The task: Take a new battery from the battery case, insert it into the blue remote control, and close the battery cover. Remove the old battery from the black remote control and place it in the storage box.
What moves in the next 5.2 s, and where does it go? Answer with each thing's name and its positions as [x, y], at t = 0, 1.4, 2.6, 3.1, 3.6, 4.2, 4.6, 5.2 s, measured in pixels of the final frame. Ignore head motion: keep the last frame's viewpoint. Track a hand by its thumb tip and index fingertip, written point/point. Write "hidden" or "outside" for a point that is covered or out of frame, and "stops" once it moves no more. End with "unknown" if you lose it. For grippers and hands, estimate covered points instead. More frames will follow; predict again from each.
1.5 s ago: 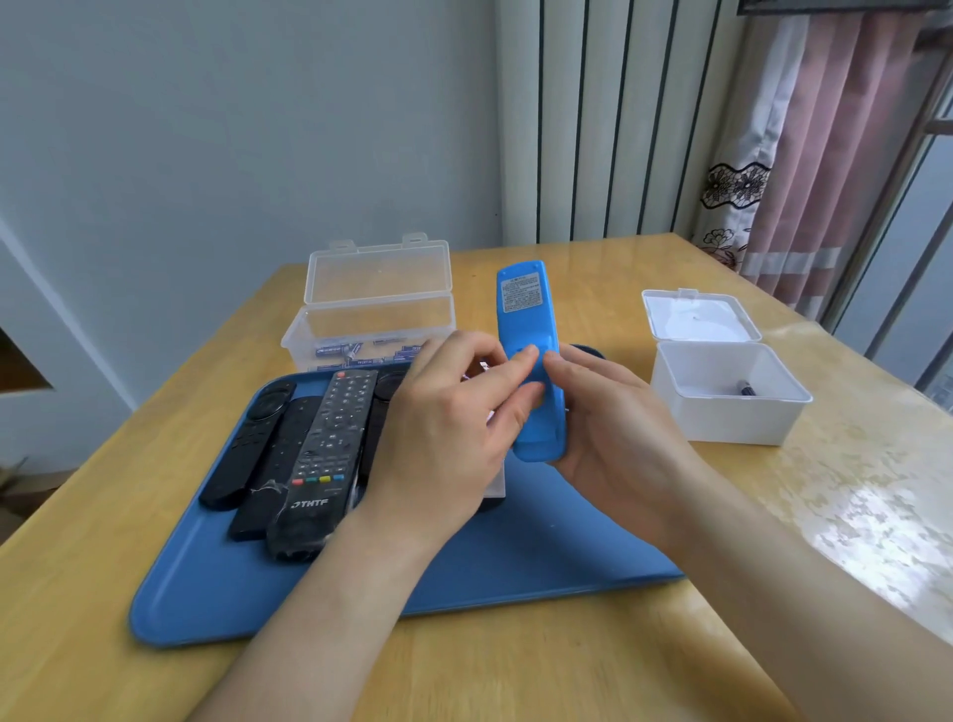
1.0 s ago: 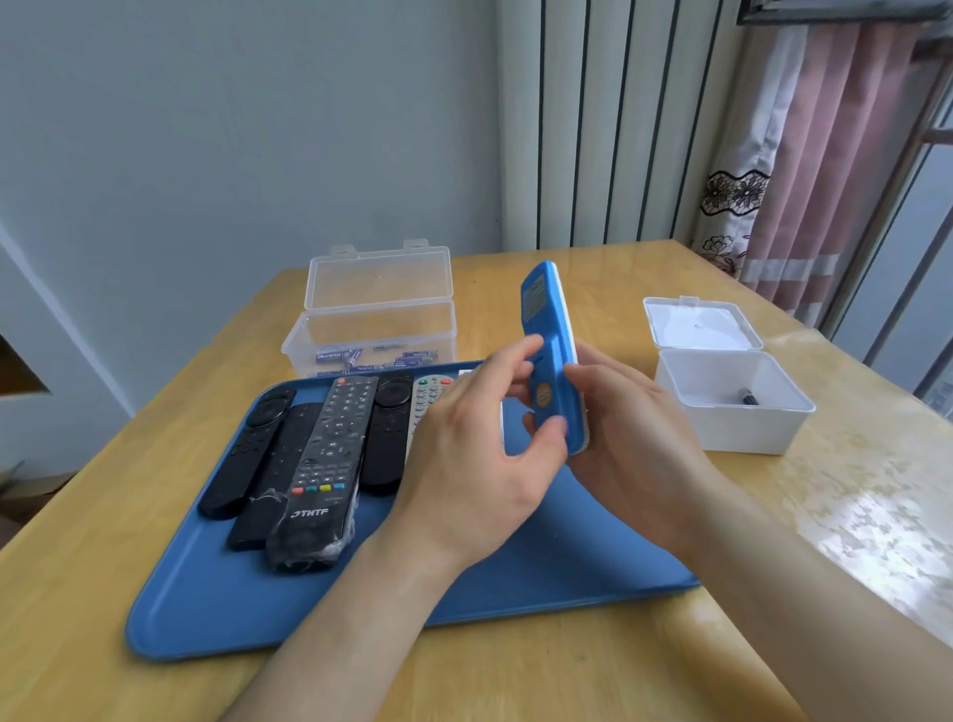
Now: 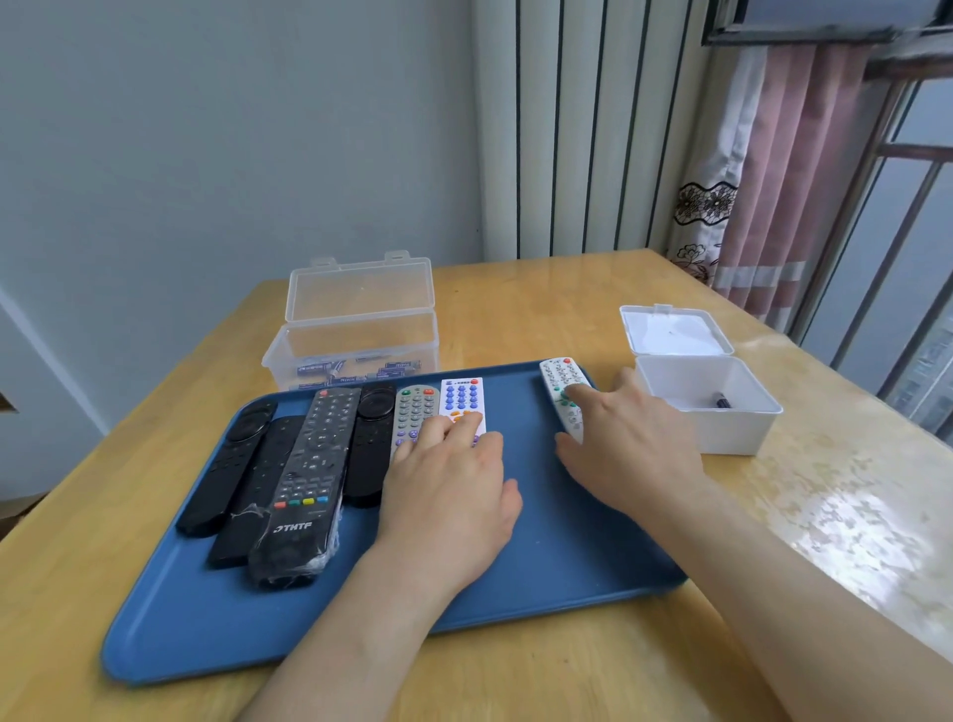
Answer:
blue remote with white face: [569, 400] [569, 372] stops
rectangular black remote with white face: [463, 409] [498, 417] [520, 389] [530, 386] [566, 377] [567, 372] [530, 388] [536, 382]
plain black battery cover: hidden [483, 478] [532, 440] [539, 429] [556, 439] [550, 553] stops
blue and orange battery: hidden hidden hidden hidden [579, 403] [582, 414] [551, 443] [556, 438]
blue and orange battery: hidden hidden hidden hidden [564, 403] [565, 416] [534, 440] [541, 439]
left hand: [513, 470]/[494, 449] [501, 429]/[496, 372] [545, 446]/[524, 368] [581, 473]/[513, 338] [583, 455]/[583, 426] [473, 496]/[539, 501] [541, 452]/[542, 418] [543, 458]/[553, 405]
right hand: [564, 423]/[578, 408] [484, 450]/[470, 407] [508, 381]/[483, 346] [516, 402]/[495, 357] [567, 351]/[524, 363] [578, 355]/[551, 329] [532, 373]/[501, 339] [541, 368]/[510, 332]

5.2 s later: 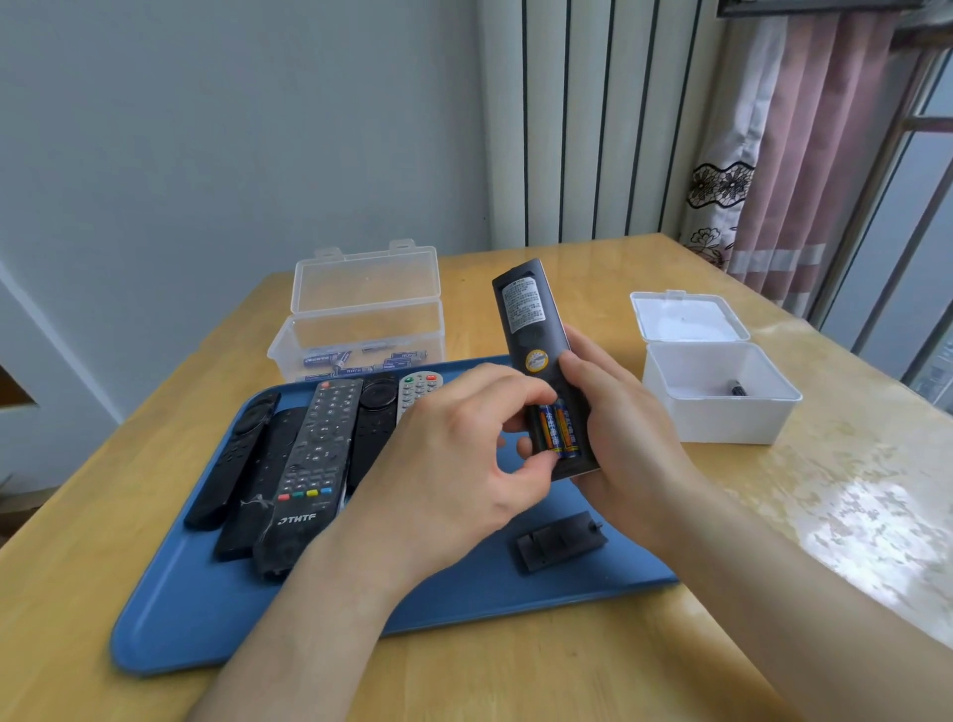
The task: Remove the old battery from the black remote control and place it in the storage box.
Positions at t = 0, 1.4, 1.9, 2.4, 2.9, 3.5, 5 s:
rectangular black remote with white face: [543, 369] [536, 374] [533, 380] [537, 380] [538, 372] [546, 337] [566, 315]
blue and orange battery: [566, 427] [552, 430] [544, 435] [548, 433] [503, 432] [452, 432] hidden
blue and orange battery: [549, 429] [538, 431] [530, 438] hidden hidden [522, 410] [539, 400]
left hand: [551, 448]/[562, 394] [541, 442]/[547, 404] [542, 448]/[551, 409] [521, 419]/[550, 403] [554, 389]/[555, 381] [461, 393]/[477, 390] [547, 400]/[550, 383]
right hand: [549, 355]/[518, 319] [543, 360]/[503, 371] [542, 368]/[503, 369] [552, 369]/[505, 373] [551, 351]/[515, 356] [535, 363]/[513, 329] [569, 324]/[508, 341]

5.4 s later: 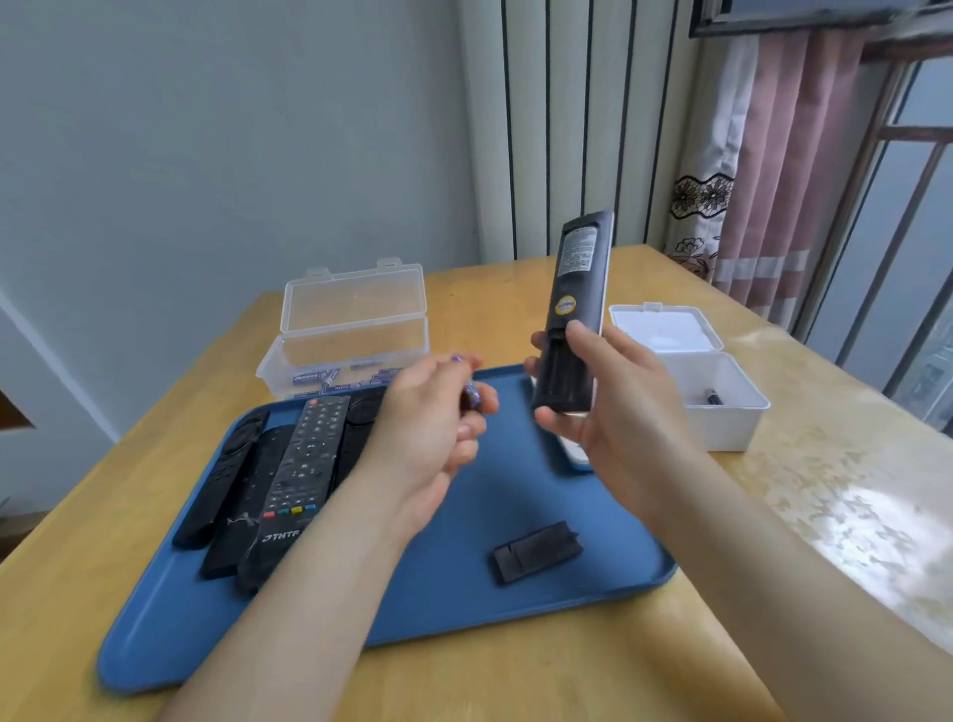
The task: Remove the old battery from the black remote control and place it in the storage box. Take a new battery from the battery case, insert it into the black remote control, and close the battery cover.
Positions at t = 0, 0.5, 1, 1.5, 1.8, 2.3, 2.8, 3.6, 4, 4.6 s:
rectangular black remote with white face: [572, 313] [700, 230] [536, 352] [499, 409] [504, 404] [508, 398] [504, 381] [515, 364] [501, 368] [476, 368]
blue and orange battery: [459, 363] [596, 380] [719, 396] stops
blue and orange battery: [471, 396] [598, 398] [712, 399] stops
purple and silver battery: hidden hidden hidden hidden hidden hidden [452, 367] [491, 430] [499, 425] [483, 431]
purple and silver battery: hidden hidden hidden hidden hidden hidden [437, 372] [450, 424] [457, 451] [423, 427]
left hand: [467, 366]/[485, 364] [670, 361]/[694, 347] [409, 300]/[440, 301] [391, 370]/[399, 365] [391, 382]/[381, 377] [378, 358]/[380, 353] [466, 365]/[466, 353] [504, 440]/[513, 408] [507, 447]/[500, 413] [486, 445]/[464, 402]
right hand: [564, 327]/[547, 332] [688, 287]/[678, 279] [546, 378]/[519, 362] [506, 418]/[486, 396] [504, 412]/[490, 396] [497, 416]/[483, 395] [486, 431]/[485, 349] [507, 433]/[521, 320] [508, 401]/[477, 374] [467, 422]/[454, 385]

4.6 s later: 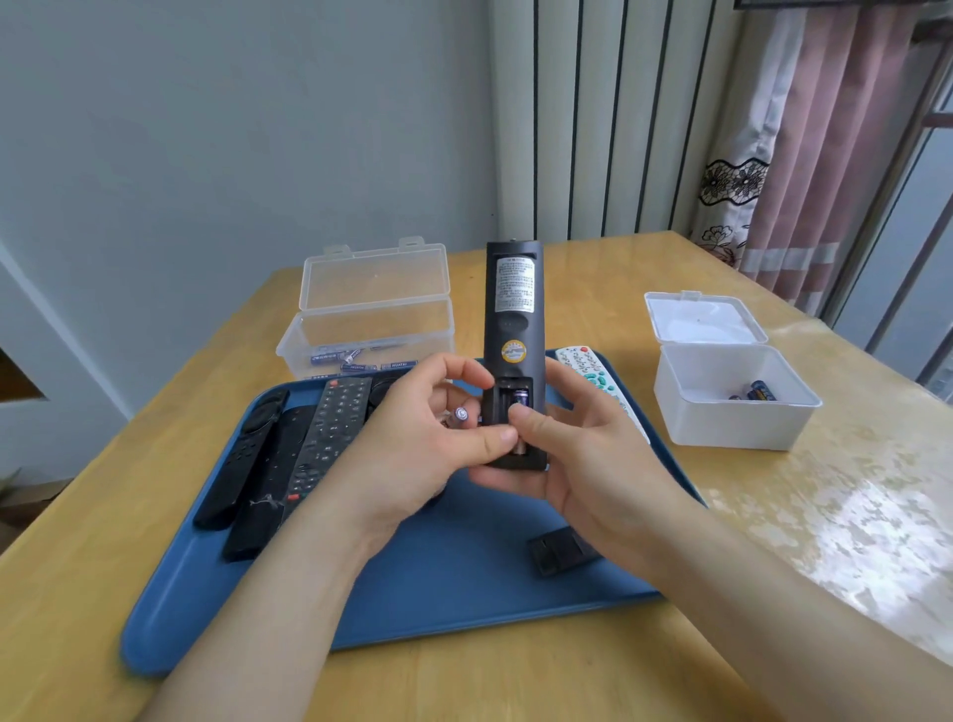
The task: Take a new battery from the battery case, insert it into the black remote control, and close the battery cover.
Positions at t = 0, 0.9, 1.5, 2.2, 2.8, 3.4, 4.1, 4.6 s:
rectangular black remote with white face: [514, 354] [520, 348] [514, 341] [569, 318] [576, 333] [575, 328] [548, 333] [536, 342]
plain black battery cover: [564, 551] [564, 551] [564, 551] [564, 551] [530, 424] [531, 411] [540, 393] [545, 400]
purple and silver battery: [520, 421] [528, 409] [523, 408] [579, 376] [587, 389] [584, 369] hidden hidden
purple and silver battery: [457, 415] [496, 397] [507, 406] [563, 376] [572, 389] [567, 368] hidden hidden
left hand: [524, 436]/[500, 390] [517, 378]/[523, 358] [522, 390]/[516, 360] [581, 468]/[565, 460] [528, 434]/[546, 425] [557, 430]/[549, 388] [561, 428]/[544, 381] [546, 451]/[535, 391]
right hand: [503, 411]/[490, 372] [517, 422]/[494, 360] [520, 411]/[486, 352] [558, 377]/[553, 335] [550, 371]/[546, 351] [550, 377]/[540, 346] [569, 336]/[520, 354] [559, 345]/[511, 348]

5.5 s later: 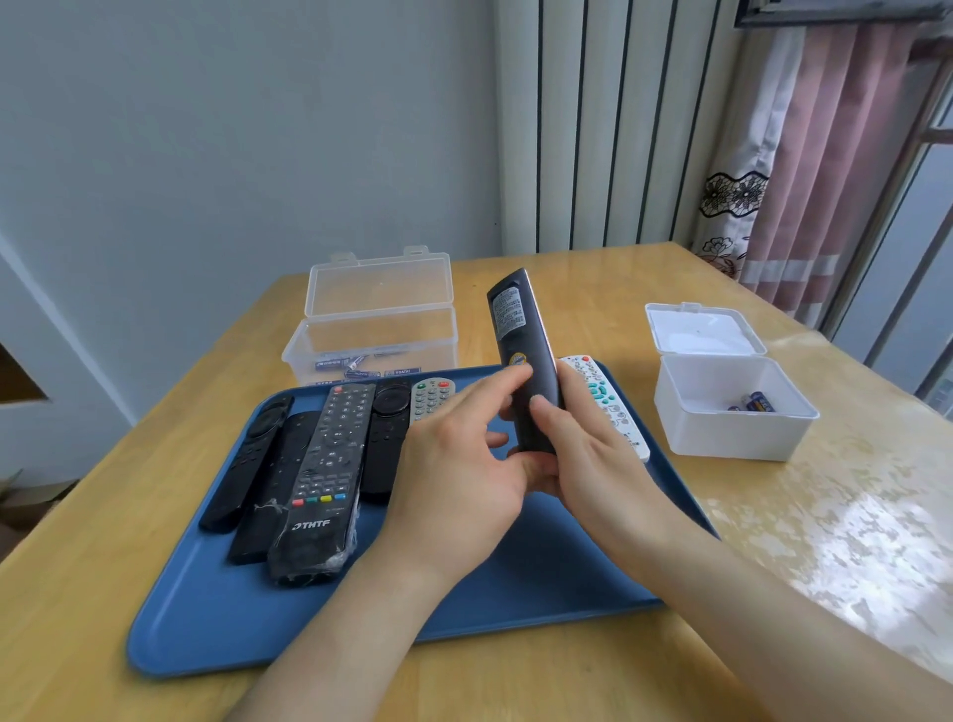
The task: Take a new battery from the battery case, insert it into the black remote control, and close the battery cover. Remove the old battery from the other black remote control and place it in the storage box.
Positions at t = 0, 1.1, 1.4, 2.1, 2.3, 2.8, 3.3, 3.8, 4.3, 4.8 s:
rectangular black remote with white face: [526, 365] [556, 415] [553, 416] [538, 390] stops
rounded black remote with grey face: [430, 402] [430, 402] [429, 405] [429, 402] [477, 364] [503, 371] [505, 394] [471, 384] [521, 362] [497, 386]
black battery cover with white label: hidden hidden hidden [447, 407] [495, 380] [528, 403] [529, 426] [499, 401] [499, 566] [485, 572]
black and silver battery: hidden hidden hidden hidden hidden hidden hidden hidden [544, 375] [526, 401]
black and silver battery: hidden hidden hidden hidden hidden hidden hidden hidden [530, 376] [511, 404]
left hand: [546, 452]/[534, 361] [575, 487]/[550, 463] [493, 445]/[462, 416] [446, 395]/[438, 368] [494, 384]/[475, 339] [543, 442]/[522, 346] [543, 451]/[540, 357] [524, 423]/[498, 351] [543, 513]/[549, 507] [483, 395]/[495, 378]
right hand: [529, 400]/[505, 371] [526, 463]/[536, 435] [521, 460]/[537, 407] [487, 411]/[485, 381] [491, 343]/[451, 369] [521, 370]/[477, 386] [532, 393]/[487, 401] [501, 374]/[476, 375] [540, 365]/[517, 365] [530, 408]/[489, 382]

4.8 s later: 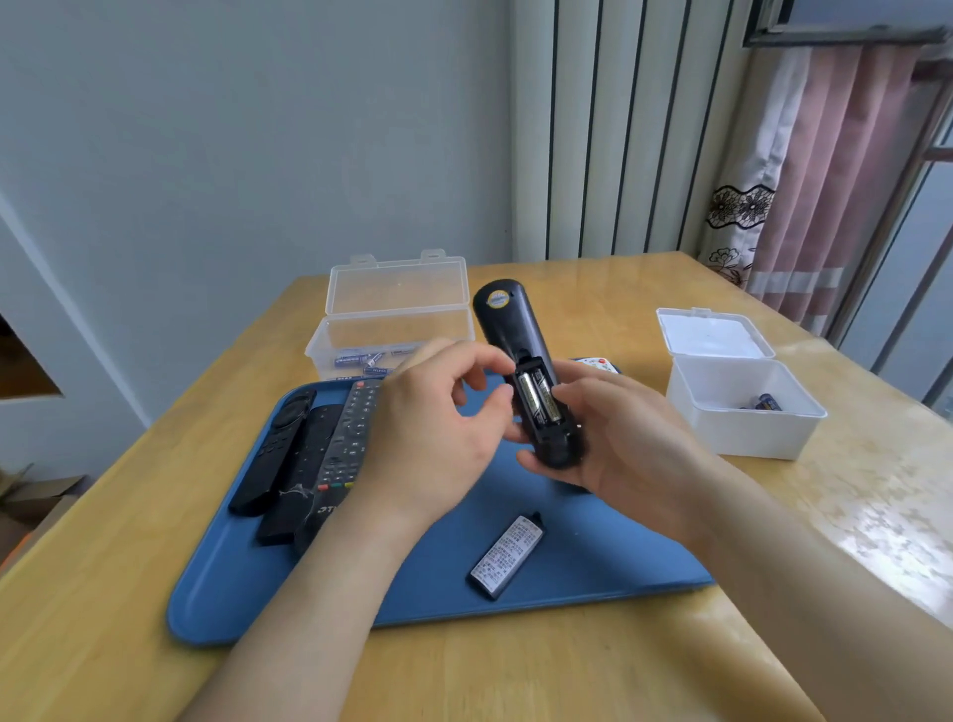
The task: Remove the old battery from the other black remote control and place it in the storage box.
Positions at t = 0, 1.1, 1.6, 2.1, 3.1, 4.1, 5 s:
rounded black remote with grey face: [527, 374] [527, 375] [507, 383] [519, 387] [523, 367] [490, 367] [570, 384]
black and silver battery: [545, 396] [538, 400] [526, 413] hidden hidden [464, 441] [504, 397]
black and silver battery: [530, 399] [525, 403] [514, 422] [517, 414] [523, 397] [490, 420] [519, 387]
left hand: [506, 388]/[517, 372] [530, 419]/[539, 369] [521, 430]/[523, 366] [532, 412]/[554, 390] [503, 369]/[523, 370] [474, 412]/[492, 387] [530, 340]/[562, 325]
right hand: [549, 403]/[510, 378] [547, 405]/[506, 378] [530, 408]/[493, 375] [541, 402]/[499, 387] [538, 410]/[508, 361] [505, 418]/[476, 360] [566, 394]/[541, 378]

